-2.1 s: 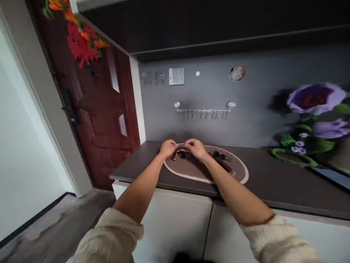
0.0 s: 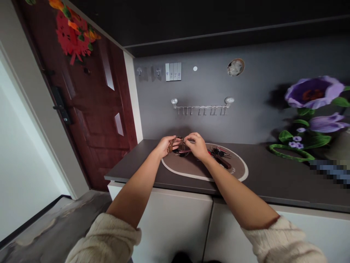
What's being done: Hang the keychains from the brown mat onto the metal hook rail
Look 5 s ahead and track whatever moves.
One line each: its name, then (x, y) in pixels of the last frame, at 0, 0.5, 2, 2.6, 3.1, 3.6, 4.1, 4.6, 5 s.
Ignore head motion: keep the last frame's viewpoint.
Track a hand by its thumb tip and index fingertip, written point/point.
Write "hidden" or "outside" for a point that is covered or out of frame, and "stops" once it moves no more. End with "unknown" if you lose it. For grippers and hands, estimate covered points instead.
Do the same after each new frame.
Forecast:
keychain with brown strap: (174, 145) (188, 146) (180, 132) (180, 124) (179, 124) stops
left hand: (176, 136)/(179, 138) (181, 136)/(183, 136) (172, 133)/(173, 137) (169, 134)/(171, 137) (168, 133)/(170, 137) (168, 134)/(170, 137) (171, 137)/(172, 139) (171, 149)/(174, 147) (171, 149)/(173, 148)
right hand: (186, 140)/(185, 140) (187, 136)/(186, 138) (185, 123)/(186, 126) (184, 117)/(182, 118) unknown

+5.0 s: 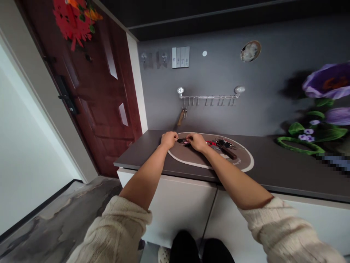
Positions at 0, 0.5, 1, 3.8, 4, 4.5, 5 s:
small black-headed keys: (181, 140) (183, 138) (184, 137) hidden (189, 111) stops
left hand: (177, 139)/(179, 139) (180, 135)/(182, 134) (185, 133)/(184, 133) (183, 133)/(185, 135) (183, 135)/(185, 135) (187, 146)/(187, 143) (185, 144)/(187, 142)

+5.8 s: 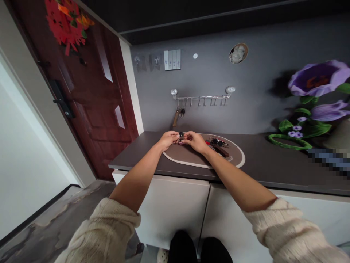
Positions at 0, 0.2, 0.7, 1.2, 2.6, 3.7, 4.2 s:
small black-headed keys: (181, 136) (182, 136) (182, 135) (183, 134) (187, 110) stops
keychain with pink loop: (183, 142) (183, 142) (183, 142) (183, 142) (183, 142) (183, 142) (195, 142)
left hand: (181, 136)/(180, 135) (181, 136)/(181, 135) (180, 135)/(181, 134) (182, 135)/(183, 134) (182, 133)/(183, 135) (189, 137)/(189, 137) (192, 141)/(192, 142)
right hand: (183, 141)/(184, 137) (182, 139)/(184, 137) (185, 136)/(182, 135) (186, 132)/(185, 133) (190, 103)/(189, 103) (193, 119)/(192, 119) (198, 134)/(197, 134)

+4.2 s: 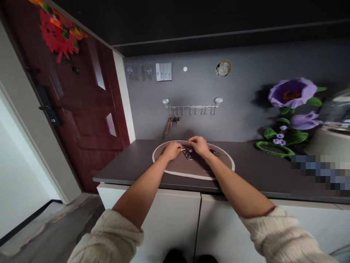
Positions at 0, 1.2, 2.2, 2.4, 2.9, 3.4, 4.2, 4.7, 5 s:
keychain with pink loop: (185, 151) (180, 142) (180, 143) (180, 141) (184, 141) (181, 143) (181, 124) (180, 122) (182, 124)
left hand: (183, 149)/(184, 151) (179, 138)/(180, 141) (181, 136)/(182, 141) (179, 137)/(181, 140) (182, 140)/(184, 141) (182, 135)/(184, 136) (176, 137)/(178, 138) stops
right hand: (190, 142)/(188, 142) (184, 141)/(183, 140) (183, 141)/(182, 140) (186, 139)/(185, 138) (188, 134)/(187, 135) (186, 134)/(185, 135) (187, 116)/(188, 118) (186, 114)/(185, 115) (187, 116)/(186, 118)

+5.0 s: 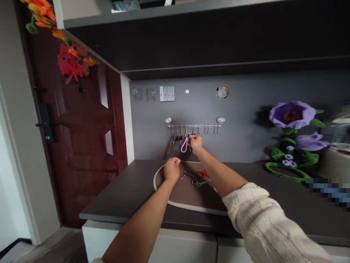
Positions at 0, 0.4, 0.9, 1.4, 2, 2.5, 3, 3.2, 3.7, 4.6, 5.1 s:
silver keys on ring: (186, 175) (186, 175) (186, 175) (186, 175) (186, 171) (186, 166) (188, 165) (189, 164) (195, 155) (193, 139) (194, 140)
left hand: (178, 160)/(181, 162) (180, 162)/(182, 163) (184, 168)/(186, 168) (185, 171)/(185, 173) (183, 165)/(185, 166) (184, 161)/(184, 162) (187, 161)/(186, 161) (187, 160)/(186, 161) (187, 165)/(188, 167) (188, 167)/(189, 170) (188, 167)/(189, 170)
right hand: (189, 135)/(189, 137) (192, 138)/(191, 138) (193, 157)/(192, 156) (192, 170)/(190, 170) (190, 170)/(189, 169) (187, 164)/(187, 164) (189, 161)/(190, 163) (190, 160)/(191, 161) (196, 152)/(197, 154) (194, 132)/(193, 135) unknown

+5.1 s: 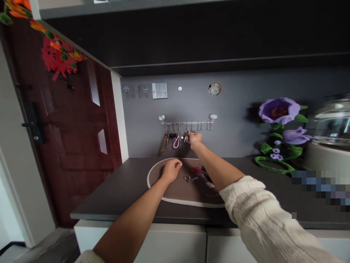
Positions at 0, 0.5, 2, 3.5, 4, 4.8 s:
silver keys on ring: (188, 179) (188, 179) (187, 174) (190, 165) (197, 140) (194, 135)
left hand: (181, 164)/(183, 166) (183, 165)/(184, 167) (184, 169)/(183, 169) (186, 159)/(185, 158) (187, 153)/(188, 157) (189, 159)/(190, 162)

